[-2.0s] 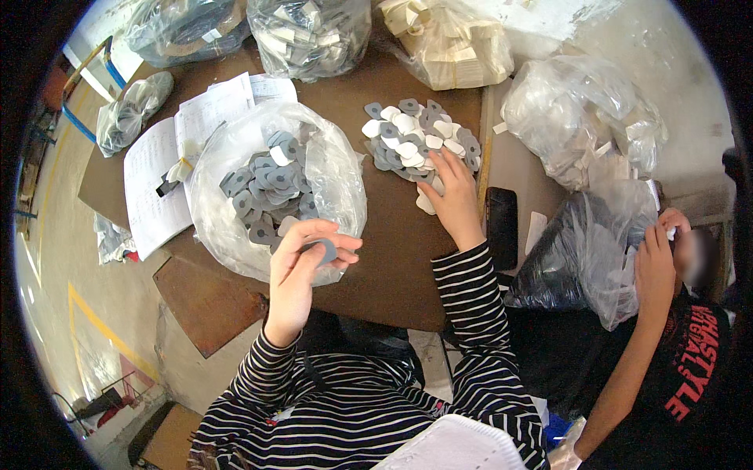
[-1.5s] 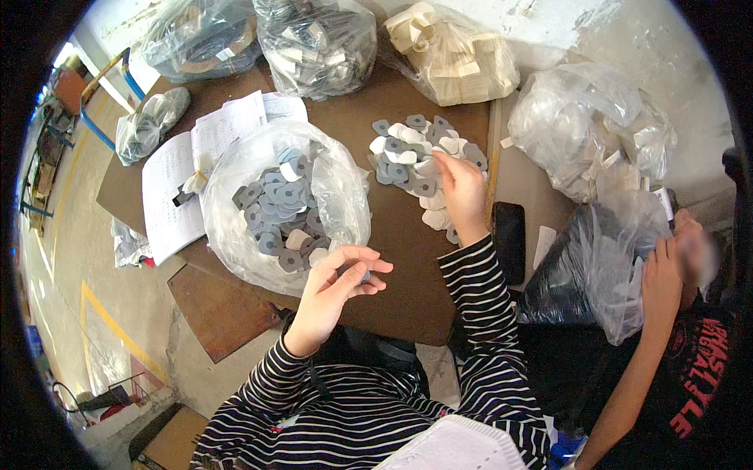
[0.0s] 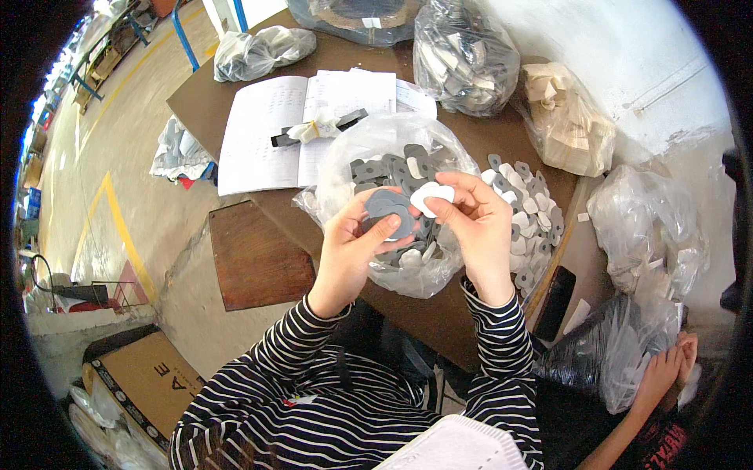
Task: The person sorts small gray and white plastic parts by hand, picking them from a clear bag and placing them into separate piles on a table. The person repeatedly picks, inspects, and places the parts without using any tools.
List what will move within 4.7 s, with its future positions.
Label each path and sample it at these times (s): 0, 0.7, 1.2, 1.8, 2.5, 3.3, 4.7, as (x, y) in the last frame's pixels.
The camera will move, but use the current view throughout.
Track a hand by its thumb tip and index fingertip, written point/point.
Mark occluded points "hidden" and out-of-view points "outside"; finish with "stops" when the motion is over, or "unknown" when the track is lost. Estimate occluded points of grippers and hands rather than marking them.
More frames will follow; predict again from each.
small stack of gray plastic parts: (387, 214) (387, 223) (382, 215) (380, 216) (367, 182) hidden hidden
handful of gray and white plastic parts: hidden hidden hidden hidden hidden (493, 241) (476, 252)
left hand: (397, 215)/(396, 190) (390, 230)/(396, 215) (380, 216)/(383, 205) (382, 224)/(384, 207) (337, 159)/(370, 154) (492, 224)/(507, 205) (469, 256)/(472, 253)
right hand: (429, 204)/(435, 178) (396, 207)/(397, 201) (420, 192)/(420, 180) (396, 219)/(392, 204) (502, 202)/(510, 180) (475, 255)/(480, 241) (475, 267)/(478, 261)

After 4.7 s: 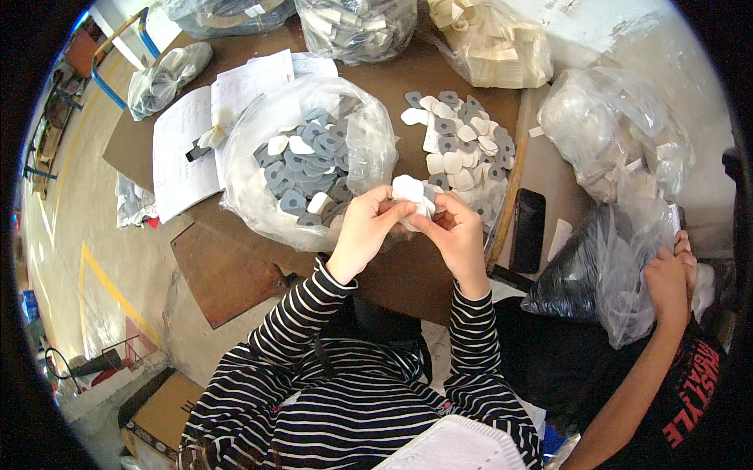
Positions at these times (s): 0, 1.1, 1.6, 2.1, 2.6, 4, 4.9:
handful of gray and white plastic parts: (413, 197) (439, 168) (311, 199) (290, 191) (278, 181) (285, 190) (282, 193)
left hand: (407, 204)/(412, 200) (154, 218)/(148, 193) (294, 173)/(329, 152) (296, 185)/(308, 175) (276, 185)/(283, 157) (281, 188)/(301, 173) (286, 201)/(261, 148)
right hand: (414, 214)/(419, 206) (446, 174)/(443, 164) (340, 216)/(320, 195) (297, 205)/(295, 166) (298, 160)/(293, 136) (311, 136)/(310, 143) (311, 140)/(308, 108)

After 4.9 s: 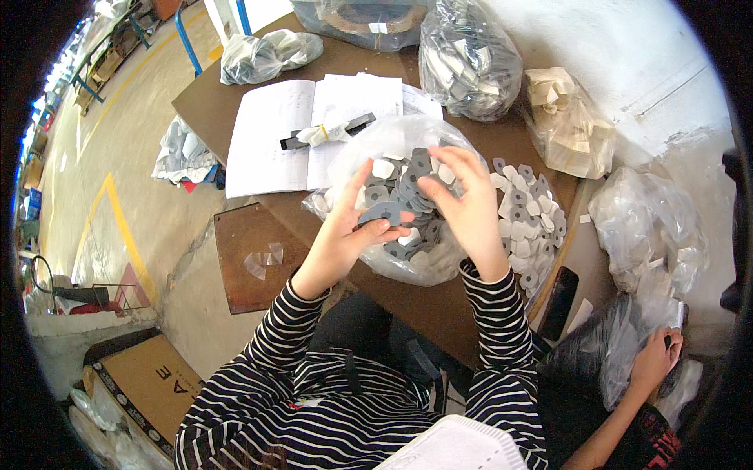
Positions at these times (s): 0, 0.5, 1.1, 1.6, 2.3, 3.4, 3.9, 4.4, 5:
few white-backed plastic parts: hidden hidden (493, 262) (517, 271) (453, 254) hidden hidden hidden hidden
small bunch of gray and white plastic parts: hidden hidden hidden hidden hidden (501, 272) (499, 281) (506, 291) (501, 293)
left hand: (387, 224)/(372, 165) (381, 223)/(391, 197) (478, 270)/(498, 242) (489, 278)/(492, 267) (446, 247)/(448, 237) (496, 274)/(499, 257) (429, 187)/(427, 158) (421, 190)/(422, 168) (490, 304)/(495, 288)
right hand: (427, 178)/(434, 149) (476, 169)/(491, 145) (490, 268)/(502, 249) (517, 274)/(519, 261) (482, 287)/(492, 269) (509, 272)/(506, 267) (496, 285)/(503, 263) (497, 297)/(516, 272) (499, 297)/(499, 290)

